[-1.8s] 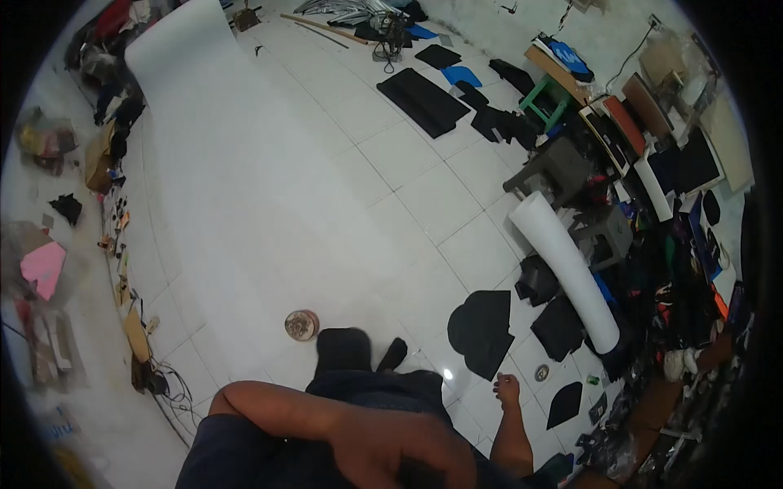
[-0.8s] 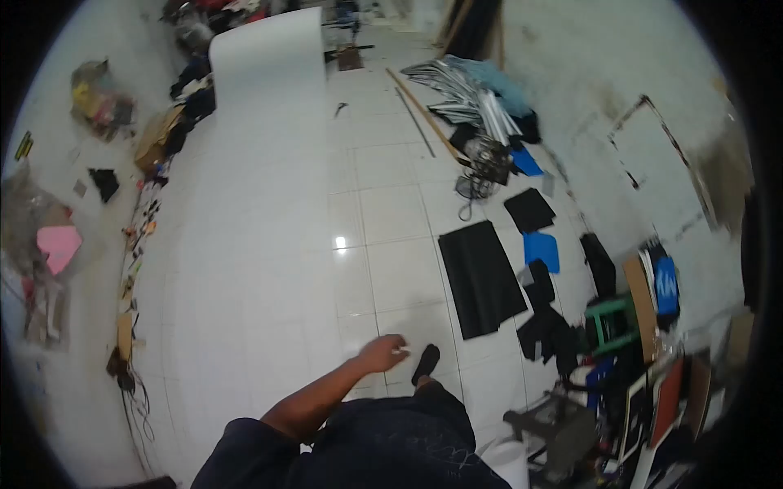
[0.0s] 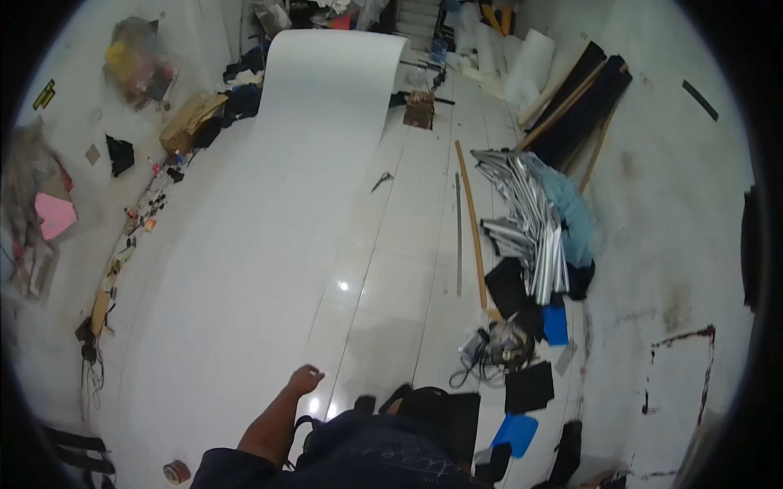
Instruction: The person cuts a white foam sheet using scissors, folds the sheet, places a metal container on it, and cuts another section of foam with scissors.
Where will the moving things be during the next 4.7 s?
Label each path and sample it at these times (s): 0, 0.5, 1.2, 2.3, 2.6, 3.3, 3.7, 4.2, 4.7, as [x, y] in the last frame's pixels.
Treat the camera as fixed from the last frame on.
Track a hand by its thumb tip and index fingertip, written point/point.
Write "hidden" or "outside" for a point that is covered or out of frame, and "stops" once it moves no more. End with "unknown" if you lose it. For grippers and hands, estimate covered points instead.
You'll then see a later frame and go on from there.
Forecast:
black tailor scissors: [382, 181] [382, 181] [382, 181] [381, 182] [376, 187] [369, 193] [368, 193] [355, 189] [344, 182]
left hand: [324, 375]/[315, 372] [428, 237]/[418, 236] [406, 157]/[406, 164] [359, 194]/[356, 192] stops
right hand: [448, 453]/[453, 453] [505, 233]/[508, 236] [414, 131]/[419, 132] [393, 178]/[390, 177] [385, 184]/[388, 188] [374, 194]/[379, 195] [372, 194]/[378, 196] [361, 190]/[367, 192] [346, 182]/[353, 185]

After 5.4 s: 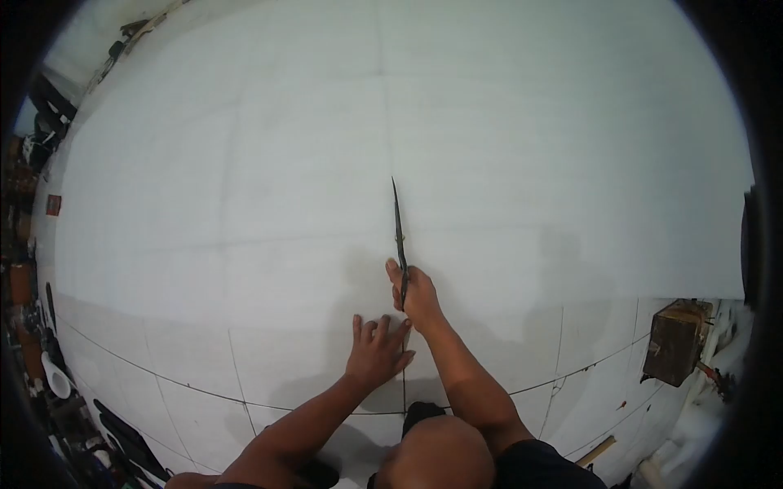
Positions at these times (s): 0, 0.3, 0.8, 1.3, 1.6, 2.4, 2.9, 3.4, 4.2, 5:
black tailor scissors: [400, 242] [393, 185] [389, 126] [386, 108] [384, 98] [366, 34] [365, 7] [370, 5] outside outside
left hand: [410, 355]/[406, 324] [410, 352]/[409, 321] [411, 353]/[409, 322] [363, 174]/[345, 153] [353, 145]/[333, 128] [346, 143]/[327, 126] [351, 133]/[332, 117] [353, 42]/[333, 36] [354, 68]/[330, 59] [356, 67]/[333, 56]
right hand: [388, 265]/[395, 287] [380, 195]/[387, 225] [375, 128]/[384, 155] [373, 114]/[381, 137] [375, 106]/[381, 131] [359, 40]/[364, 58] [358, 9]/[363, 23] [363, 8]/[368, 22] outside/[368, 3] outside

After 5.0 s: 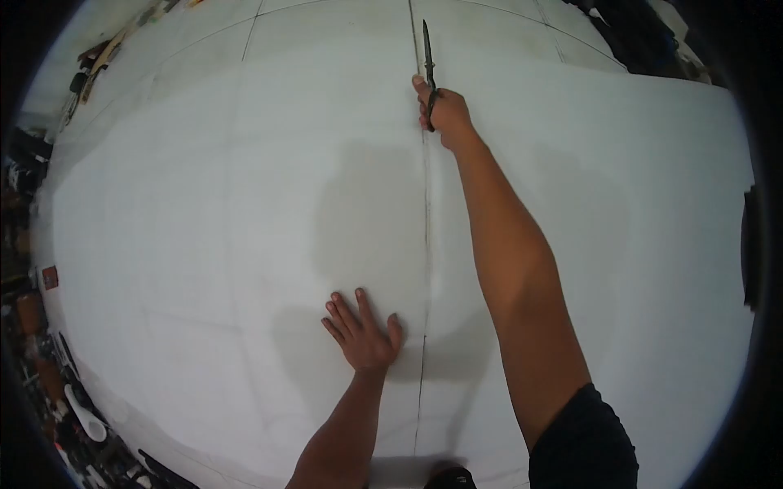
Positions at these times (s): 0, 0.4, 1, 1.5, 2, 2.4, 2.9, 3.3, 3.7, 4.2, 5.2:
black tailor scissors: [429, 73] [514, 358] outside outside outside stops
long white foam sheet: [575, 269] [575, 269] [575, 269] [575, 269] [614, 337] [710, 368] hidden hidden hidden hidden hidden
left hand: [391, 318]/[357, 292] [393, 314]/[359, 290] outside outside outside outside unknown
right hand: [414, 78]/[424, 105] [478, 399]/[488, 386] outside outside [465, 481]/[473, 467] outside unknown

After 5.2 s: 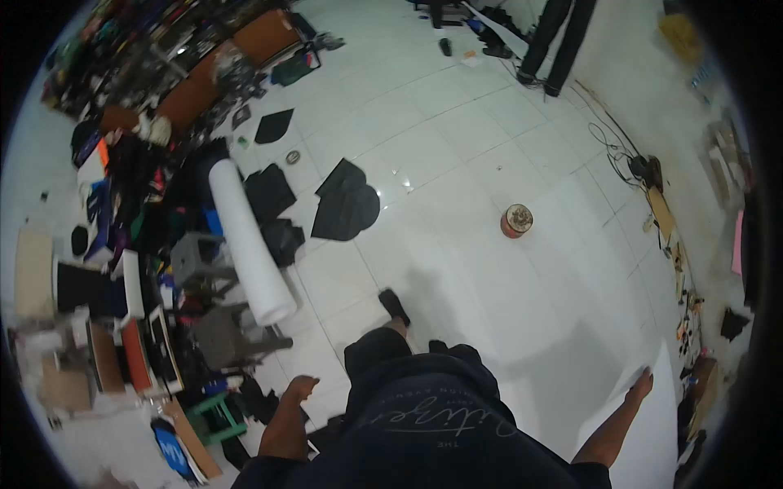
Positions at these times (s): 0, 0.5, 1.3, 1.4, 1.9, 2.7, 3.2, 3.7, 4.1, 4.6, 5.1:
rusty red metal can: [516, 221] [516, 221] [516, 221] [516, 221] [516, 221] [516, 221] [516, 221] [516, 219] [511, 215] [493, 201] [493, 202]
long white foam sheet: [636, 434] [647, 344] [670, 180] [663, 174] [626, 229] [563, 236] [565, 231] [549, 239] [548, 234] [548, 227] [540, 235]
left hand: [320, 381]/[316, 384] [324, 161]/[322, 163] [456, 78]/[459, 79] [502, 77]/[499, 78] [543, 112]/[540, 114] [568, 198]/[559, 203] [561, 202]/[555, 201] [555, 204]/[552, 200] [555, 204]/[551, 200] [552, 203]/[549, 198] [550, 200]/[547, 194]
right hand: [649, 365]/[647, 364] [615, 268]/[616, 275] [544, 151]/[547, 158] [536, 151]/[538, 158] [500, 219]/[506, 223] [469, 253]/[473, 256] [496, 229]/[496, 235] [524, 212]/[522, 220] [517, 206]/[516, 210] [499, 194]/[498, 197] [500, 193]/[497, 198]

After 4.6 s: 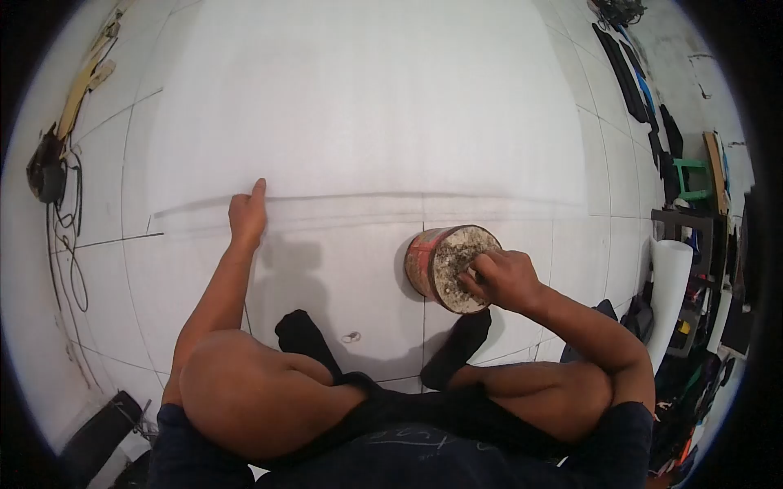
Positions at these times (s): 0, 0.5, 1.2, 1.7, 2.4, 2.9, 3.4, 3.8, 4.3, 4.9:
rusty red metal can: [453, 268] [453, 265] [449, 268] [449, 268] [449, 268] [449, 268] [449, 268] [449, 268] [483, 219] [455, 168]
long white foam sheet: [373, 98] [386, 107] [433, 79] [495, 72] [468, 98] [419, 126] [420, 123] outside stops
left hand: [263, 180]/[257, 203] [259, 194]/[254, 217] [270, 207]/[259, 229] [277, 205]/[272, 228] [214, 204]/[218, 203] [315, 227]/[317, 192] [313, 230]/[316, 201] [310, 228]/[318, 200] [316, 231]/[316, 204] [346, 225]/[327, 180]
right hand: [466, 278]/[483, 270] [464, 278]/[486, 268] [582, 236]/[585, 241] [580, 203]/[586, 211] [585, 207]/[587, 209] [584, 204]/[586, 205] [587, 202]/[593, 203] [472, 296]/[476, 269] [521, 220]/[531, 216] [543, 203]/[535, 147]

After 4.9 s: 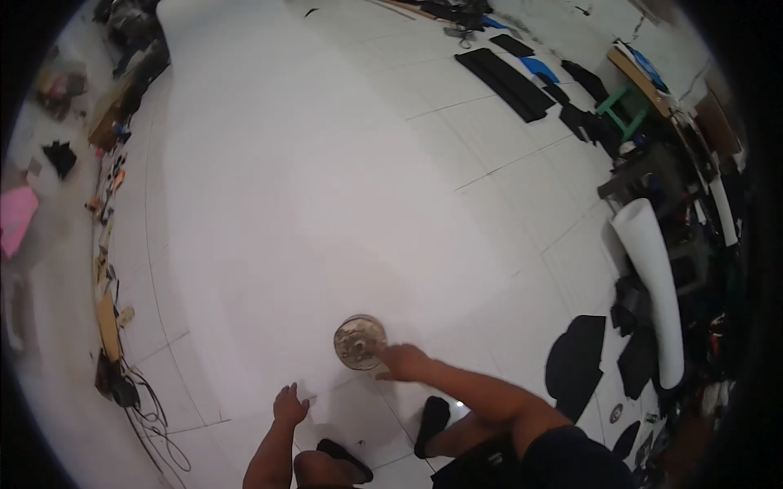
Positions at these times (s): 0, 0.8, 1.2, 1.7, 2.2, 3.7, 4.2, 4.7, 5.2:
long white foam sheet: [312, 196] [312, 196] [312, 196] [312, 196] [312, 196] [275, 29] [274, 25] [272, 27] [271, 31]
left hand: [312, 404]/[296, 385] [460, 197]/[431, 208] outside outside/[400, 3] outside [299, 26]/[300, 29] stops
right hand: [377, 378]/[368, 345] [682, 157]/[680, 157] [636, 145]/[640, 154] [546, 9]/[552, 15] outside [280, 10]/[282, 14] [281, 8]/[280, 10] [277, 10]/[276, 11] [299, 15]/[295, 16]

